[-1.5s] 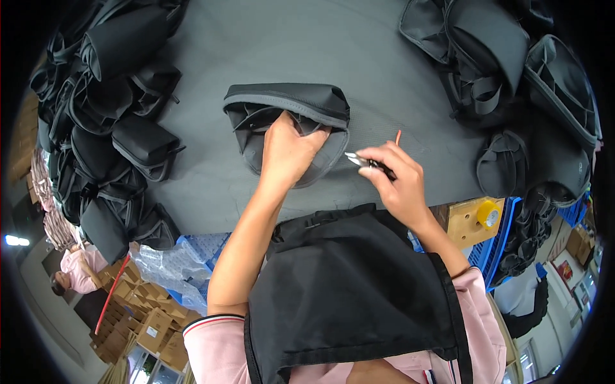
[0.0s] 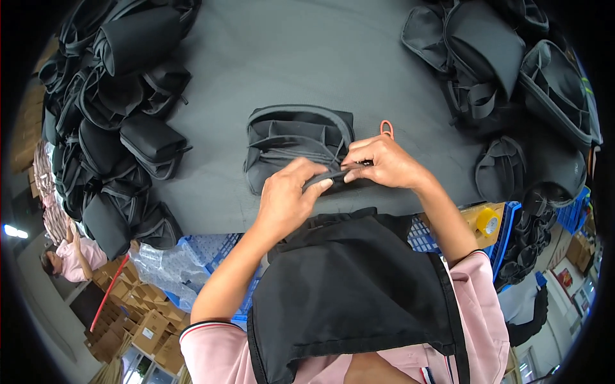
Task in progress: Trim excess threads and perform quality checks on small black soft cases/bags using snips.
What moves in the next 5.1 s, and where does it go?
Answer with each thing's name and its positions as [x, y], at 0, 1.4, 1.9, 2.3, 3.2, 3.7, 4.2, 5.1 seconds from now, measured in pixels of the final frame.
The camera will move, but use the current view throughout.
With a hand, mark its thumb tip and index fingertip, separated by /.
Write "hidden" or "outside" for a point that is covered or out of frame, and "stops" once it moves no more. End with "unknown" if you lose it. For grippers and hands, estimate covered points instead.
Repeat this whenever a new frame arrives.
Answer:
black thread snips with orange loop: [359, 164] [351, 193] [357, 192] [352, 188] [336, 135] [364, 178] [358, 181] [349, 180]
black zippered pouch: [298, 149] [298, 189] [295, 190] [294, 191] [289, 178] [294, 180] stops
left hand: [326, 185]/[322, 173] [336, 212]/[335, 208] [330, 204]/[336, 199] [331, 203]/[335, 195] [330, 160]/[314, 156] [325, 153]/[311, 149] stops
right hand: [348, 177]/[346, 166] [352, 201]/[346, 186] [350, 200]/[346, 185] [351, 193]/[348, 180] [319, 143]/[321, 144] [356, 181]/[359, 163] [348, 188]/[349, 170] [348, 184]/[349, 170]

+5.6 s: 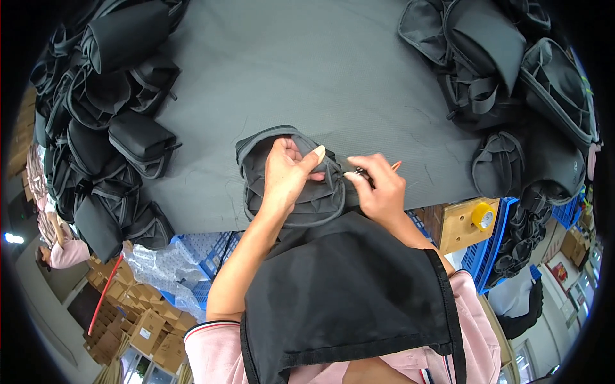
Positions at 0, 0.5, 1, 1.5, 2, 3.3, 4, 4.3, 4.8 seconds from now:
black thread snips with orange loop: [362, 174] [357, 161] [359, 152] [376, 168] [349, 135] [361, 157] [359, 157] [366, 167] [361, 170]
left hand: [321, 146]/[306, 146] [327, 174]/[315, 170] [325, 166]/[315, 164] [330, 155]/[317, 159] [332, 160]/[318, 159] [331, 180]/[328, 152] [336, 187]/[334, 164] [336, 188]/[338, 156] [333, 185]/[334, 152]
right hand: [351, 174]/[355, 160] [342, 168]/[347, 161] [344, 163]/[345, 154] [359, 170]/[359, 166] [332, 148]/[340, 138] [353, 165]/[351, 146] [361, 162]/[359, 149] [361, 173]/[362, 159] [357, 175]/[360, 160]

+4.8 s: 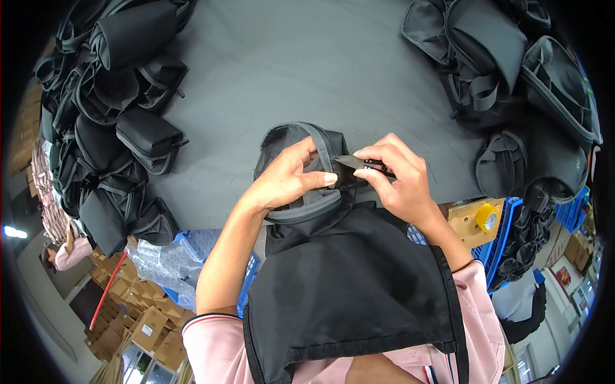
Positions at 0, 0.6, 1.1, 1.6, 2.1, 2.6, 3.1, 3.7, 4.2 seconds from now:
black thread snips with orange loop: [363, 165] [367, 176] [372, 184] [370, 184] [367, 195] [407, 182] [537, 200] [505, 214] [427, 221]
black zippered pouch: [304, 178] [311, 179] [315, 180] [318, 180] [318, 168] hidden hidden hidden hidden
black zippered pouch: [557, 164] [557, 164] [557, 164] [557, 164] [557, 164] [557, 164] [557, 164] [516, 141] [324, 169]
left hand: [336, 180]/[337, 149] [328, 147]/[330, 151] [323, 142]/[334, 150] [324, 142]/[334, 147] [314, 153]/[335, 154] [26, 183]/[36, 154] [287, 111]/[289, 94] [403, 153]/[405, 98] [296, 176]/[295, 162]
right hand: [360, 170]/[363, 155] [359, 182]/[364, 166] [365, 189]/[367, 173] [362, 189]/[364, 175] [373, 199]/[372, 188] [403, 170]/[405, 158] [528, 184]/[544, 194] [477, 175]/[500, 165] [441, 208]/[441, 202]

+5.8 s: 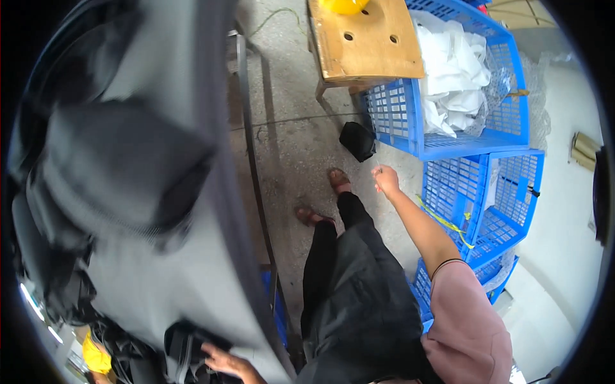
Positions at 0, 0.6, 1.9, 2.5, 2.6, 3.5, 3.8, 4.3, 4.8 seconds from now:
black thread snips with orange loop: [380, 173] hidden outside [154, 365] [182, 357] [186, 368] [185, 366] [188, 373] [187, 373]
black zippered pouch: [195, 350] hidden [197, 335] [201, 366] [203, 365] [211, 363] stops
black zippered pouch: [357, 140] [352, 159] [254, 382] [117, 322] [148, 332] stops
left hand: [205, 363]/[207, 353] [203, 376]/[193, 380] [206, 336]/[206, 327] [192, 373]/[198, 355] [193, 369]/[199, 355] [207, 366]/[203, 360] stops
right hand: [375, 172]/[373, 175] [356, 168]/[357, 168] outside [153, 360]/[146, 366] [186, 364]/[190, 360] [195, 373]/[183, 364] [193, 370]/[182, 363] [190, 370]/[180, 374] [189, 371]/[180, 373]

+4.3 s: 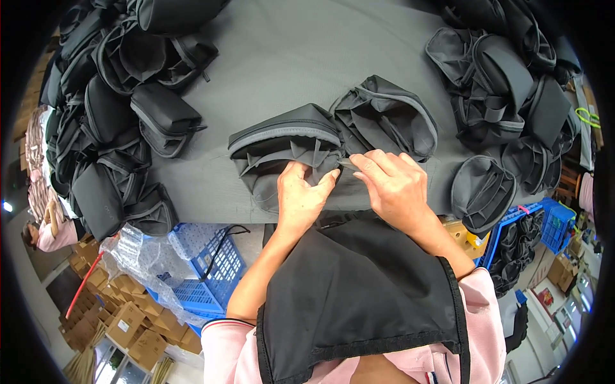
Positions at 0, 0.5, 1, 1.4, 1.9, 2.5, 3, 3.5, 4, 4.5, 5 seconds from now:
black thread snips with orange loop: [354, 166] [354, 166] [367, 168] [347, 184] [360, 187] [341, 193] [364, 203] [352, 199] [361, 199] [359, 200] [324, 150]
black zippered pouch: [285, 152] [285, 152] [286, 150] [289, 148] [291, 149] [292, 180] [295, 187] [297, 193] [302, 190] [300, 189] [277, 174]
left hand: [336, 172]/[323, 165] [337, 171]/[324, 165] [322, 157]/[315, 175] [327, 154]/[319, 173] [320, 156]/[320, 159] [321, 216]/[317, 209] [336, 222]/[329, 204] [338, 214]/[339, 207] [327, 216]/[335, 199] [315, 207]/[325, 191] [306, 170]/[305, 167]
right hand: [363, 174]/[358, 158] [362, 173]/[358, 158] [361, 173]/[359, 160] [351, 189]/[349, 177] [347, 191]/[346, 173] [336, 199]/[336, 191] [358, 210]/[361, 190] [352, 207]/[348, 189] [354, 209]/[351, 192] [355, 205]/[355, 188] [310, 164]/[318, 151]

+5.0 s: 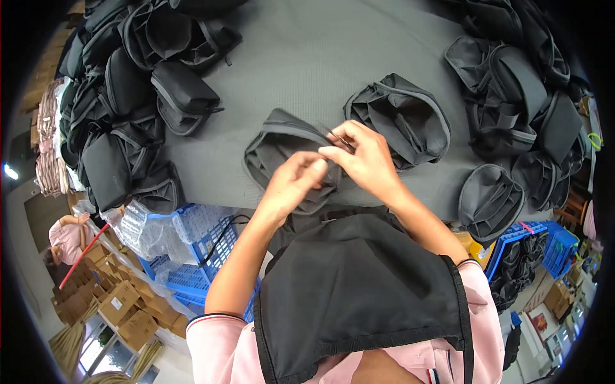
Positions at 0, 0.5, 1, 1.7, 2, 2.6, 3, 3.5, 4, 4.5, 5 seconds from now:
black thread snips with orange loop: [339, 140] [359, 165] [352, 178] [357, 174] [351, 159] [345, 151] [356, 165] [341, 168] [341, 169] [360, 154] [343, 144]
black zippered pouch: [290, 158] [290, 167] [292, 166] [292, 166] [288, 148] [282, 161] [285, 164] [287, 163] [287, 163] [286, 166] [297, 172]
left hand: [320, 158]/[319, 156] [331, 153]/[320, 156] [332, 152]/[321, 155] [332, 147]/[321, 153] [340, 166]/[316, 156] [314, 161]/[306, 155] [319, 159]/[308, 157] [321, 159]/[311, 156] [321, 159]/[312, 155] [321, 164]/[313, 159] [340, 172]/[329, 163]
right hand: [324, 152]/[333, 141] [346, 166]/[349, 150] [357, 183]/[355, 169] [359, 183]/[358, 167] [334, 166]/[343, 157] [328, 164]/[330, 155] [343, 170]/[341, 159] [351, 174]/[347, 163] [348, 174]/[345, 163] [340, 165]/[349, 154] [337, 144]/[343, 143]

